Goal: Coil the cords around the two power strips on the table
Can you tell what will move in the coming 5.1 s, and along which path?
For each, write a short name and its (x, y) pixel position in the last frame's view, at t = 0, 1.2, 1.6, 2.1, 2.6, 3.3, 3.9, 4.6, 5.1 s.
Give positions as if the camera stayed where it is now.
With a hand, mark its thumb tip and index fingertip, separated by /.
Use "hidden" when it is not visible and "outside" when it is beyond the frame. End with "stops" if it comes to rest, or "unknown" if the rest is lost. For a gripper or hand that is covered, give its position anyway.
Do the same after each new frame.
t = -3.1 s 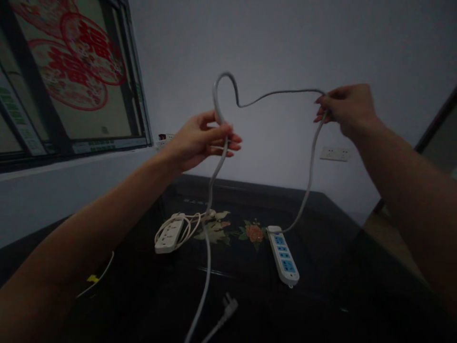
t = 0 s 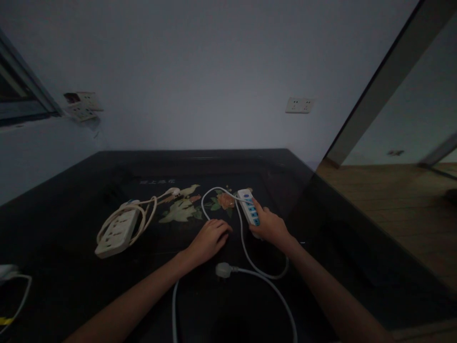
white power strip with blue sockets and grey cord: (251, 212) (195, 197) (183, 179) (142, 161) (178, 164) (246, 223) (225, 196) (195, 175) (209, 179)
left hand: (227, 236)/(234, 234) (189, 192)/(201, 176) (180, 178)/(194, 169) (154, 167)/(150, 155) (184, 178)/(178, 161) (224, 245)/(239, 218) (226, 211)/(223, 185) (204, 182)/(198, 172) (205, 197)/(205, 180)
right hand: (250, 225)/(254, 201) (261, 191)/(258, 190) (229, 182)/(225, 176) (235, 182)/(230, 187) (226, 210)/(221, 213) (257, 171)/(258, 177) (247, 172)/(249, 184) (242, 188)/(238, 190) (227, 199)/(224, 203)

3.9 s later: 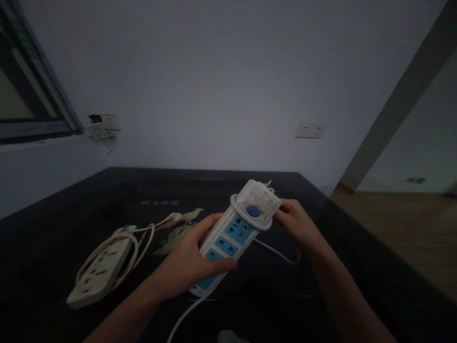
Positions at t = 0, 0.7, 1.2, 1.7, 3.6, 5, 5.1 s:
white power strip with blue sockets and grey cord: (234, 236) (200, 207) (217, 212) (255, 276) (226, 218) (202, 208) (197, 205)
left hand: (237, 263)/(233, 221) (211, 215)/(203, 200) (210, 231)/(211, 209) (222, 291)/(248, 263) (220, 238)/(224, 211) (210, 214)/(201, 198) (208, 212)/(199, 198)
right hand: (261, 205)/(264, 220) (259, 230)/(252, 232) (241, 253)/(235, 253) (271, 212)/(270, 216) (240, 240)/(244, 248) (255, 210)/(257, 215) (259, 210)/(260, 213)

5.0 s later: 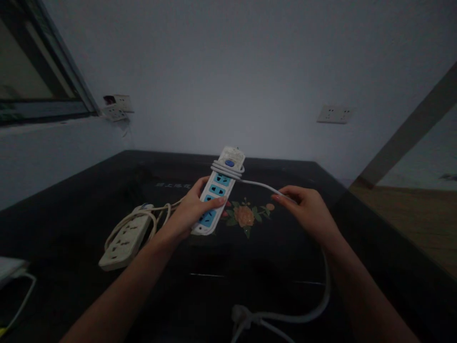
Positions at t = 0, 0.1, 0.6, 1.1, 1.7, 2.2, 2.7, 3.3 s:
white power strip with blue sockets and grey cord: (218, 191) (213, 188) (201, 183) (244, 209) (265, 252) (270, 245) (256, 203) (204, 184)
left hand: (228, 197)/(217, 181) (225, 195)/(214, 181) (207, 190)/(195, 177) (232, 228)/(231, 213) (235, 262)/(248, 247) (237, 254)/(252, 237) (253, 232)/(236, 177) (210, 194)/(199, 168)
right hand: (274, 196)/(275, 202) (277, 197)/(278, 200) (281, 203)/(285, 206) (275, 214)/(272, 220) (271, 204)/(273, 216) (280, 193)/(282, 205) (258, 207)/(265, 224) (263, 212)/(250, 198)

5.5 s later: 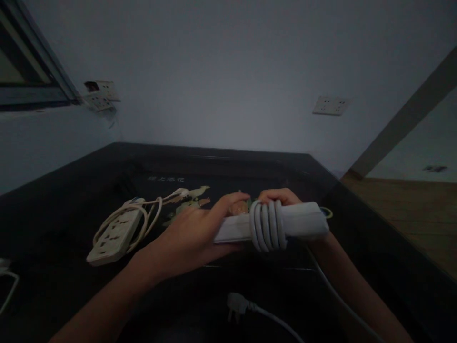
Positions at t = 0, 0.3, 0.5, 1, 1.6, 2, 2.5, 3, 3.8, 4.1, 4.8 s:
white power strip with blue sockets and grey cord: (270, 225) (237, 187) (206, 175) (185, 163) (223, 192) (213, 179) (258, 239) (246, 183) (226, 189) (258, 229) (265, 210)
left hand: (236, 244)/(246, 197) (230, 216)/(224, 166) (209, 190)/(200, 156) unknown
right hand: (258, 201)/(260, 213) (254, 203)/(257, 217) (247, 213)/(246, 214) (245, 226)/(241, 230) (275, 218)/(261, 213) (275, 214)/(265, 208) (278, 193)/(275, 195) (264, 194)/(265, 202) (255, 206)/(251, 206) (258, 212)/(257, 212) (260, 194)/(259, 202)

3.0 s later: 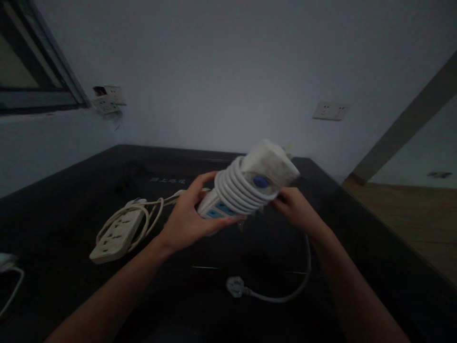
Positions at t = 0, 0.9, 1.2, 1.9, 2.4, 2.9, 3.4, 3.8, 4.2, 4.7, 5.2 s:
white power strip with blue sockets and grey cord: (245, 186) (226, 191) (256, 231) (264, 212) (195, 169) (225, 191) (259, 247) (269, 254) (220, 179) (216, 186) (238, 212)
left hand: (235, 220)/(223, 177) (221, 207)/(218, 181) (233, 241)/(245, 212) (243, 242)/(245, 189) (200, 179)/(197, 169) (219, 210)/(216, 186) (232, 255)/(237, 240) (235, 263)/(238, 245) (220, 197)/(208, 174) (219, 194)/(213, 187) (241, 230)/(242, 205)
right hand: (262, 196)/(263, 205) (254, 208)/(250, 208) (256, 214)/(256, 214) (259, 197)/(258, 205) (243, 207)/(239, 212) (254, 219)/(248, 217) (253, 227)/(258, 225) (255, 217)/(260, 221) (247, 213)/(238, 207) (232, 245)/(217, 223) (248, 204)/(254, 198)

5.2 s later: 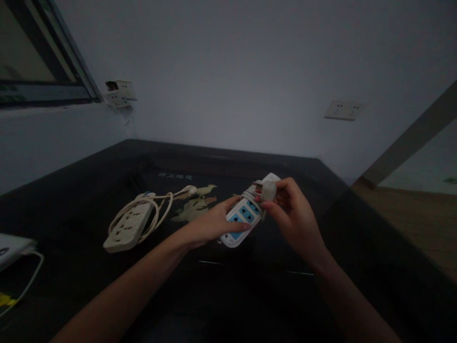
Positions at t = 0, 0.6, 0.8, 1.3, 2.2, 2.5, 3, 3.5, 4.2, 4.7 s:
white power strip with blue sockets and grey cord: (249, 210) (258, 185) (254, 184) (243, 185) (250, 186) (253, 191) (257, 188) (256, 180) (259, 184) (253, 195)
left hand: (251, 227)/(252, 202) (255, 224)/(242, 177) (246, 206)/(243, 180) (255, 219)/(229, 168) (255, 215)/(233, 167) (258, 217)/(237, 172) (256, 217)/(236, 171) (257, 222)/(246, 174) (259, 223)/(242, 177) (257, 214)/(237, 177)
right hand: (261, 201)/(267, 195) (258, 200)/(266, 193) (261, 203)/(270, 192) (257, 212)/(268, 202) (257, 214)/(270, 206) (259, 215)/(268, 203) (262, 215)/(270, 202) (262, 214)/(269, 203) (262, 209)/(280, 206) (258, 206)/(270, 184)

